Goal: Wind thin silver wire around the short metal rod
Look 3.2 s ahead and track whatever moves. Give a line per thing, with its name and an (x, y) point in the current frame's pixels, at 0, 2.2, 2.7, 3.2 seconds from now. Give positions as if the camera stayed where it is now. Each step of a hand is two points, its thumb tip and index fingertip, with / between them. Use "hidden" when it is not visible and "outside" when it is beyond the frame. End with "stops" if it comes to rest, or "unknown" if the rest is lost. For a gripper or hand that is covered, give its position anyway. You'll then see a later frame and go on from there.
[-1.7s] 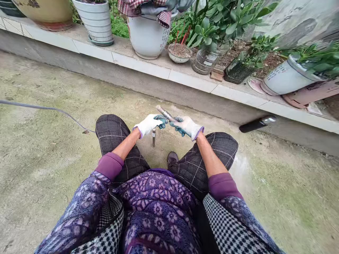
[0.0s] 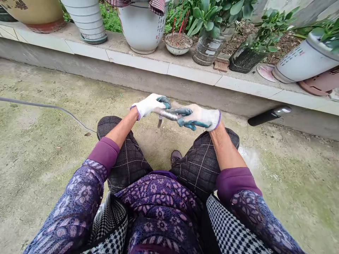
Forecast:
rod wrapped with silver wire: (171, 115) (201, 84) (280, 85) (241, 78)
short thin metal rod with silver band: (160, 122) (166, 124) (141, 132) (146, 130)
left hand: (166, 108)/(168, 108) (165, 119)/(165, 120) (149, 118)/(149, 118) (161, 103)/(161, 104)
right hand: (176, 124)/(168, 115) (196, 92)/(198, 93) (275, 87)/(274, 91) (233, 83)/(233, 87)

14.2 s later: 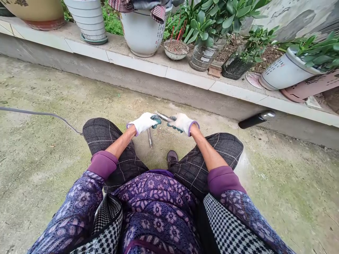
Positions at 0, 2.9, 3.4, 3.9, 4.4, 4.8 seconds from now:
rod wrapped with silver wire: (167, 119) (169, 110) (168, 116) (167, 121) (167, 115) (156, 115)

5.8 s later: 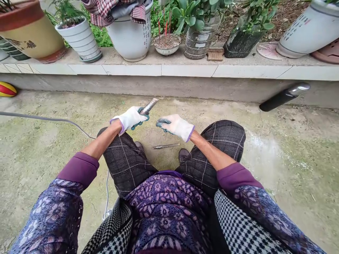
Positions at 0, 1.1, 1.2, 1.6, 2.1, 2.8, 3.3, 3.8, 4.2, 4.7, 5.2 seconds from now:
rod wrapped with silver wire: (144, 111) (146, 113) (150, 121) (153, 104) (150, 118) (148, 105) (154, 122) (151, 109) (153, 123) (150, 103) (151, 121)
left hand: (148, 119)/(148, 116) (143, 115)/(144, 116) (145, 122)/(146, 124) (154, 109)/(155, 107) (154, 120)/(150, 122) (152, 112)/(150, 112) (151, 125)/(151, 123) (152, 114)/(152, 113) (149, 123)/(150, 125) (156, 113)/(155, 111) (145, 122)/(146, 123)
right hand: (159, 124)/(159, 127) (163, 119)/(164, 122) (165, 120)/(165, 122) (166, 111)/(165, 113) (165, 119)/(164, 122) (161, 121)/(161, 124) (168, 113)/(167, 115) (161, 120)/(160, 124) (165, 120)/(166, 121) (162, 118)/(161, 119) (167, 118)/(166, 121)

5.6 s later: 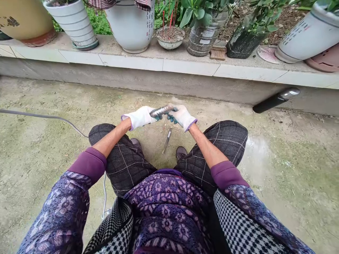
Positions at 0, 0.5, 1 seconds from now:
rod wrapped with silver wire: (158, 112) (148, 111) (157, 111)
short thin metal rod with silver band: (167, 140) (162, 143) (172, 133)
left hand: (157, 122)/(158, 121) (146, 112)/(146, 113) (158, 117)/(155, 115)
right hand: (167, 113)/(165, 114) (164, 120)/(162, 122) (166, 114)/(165, 115)

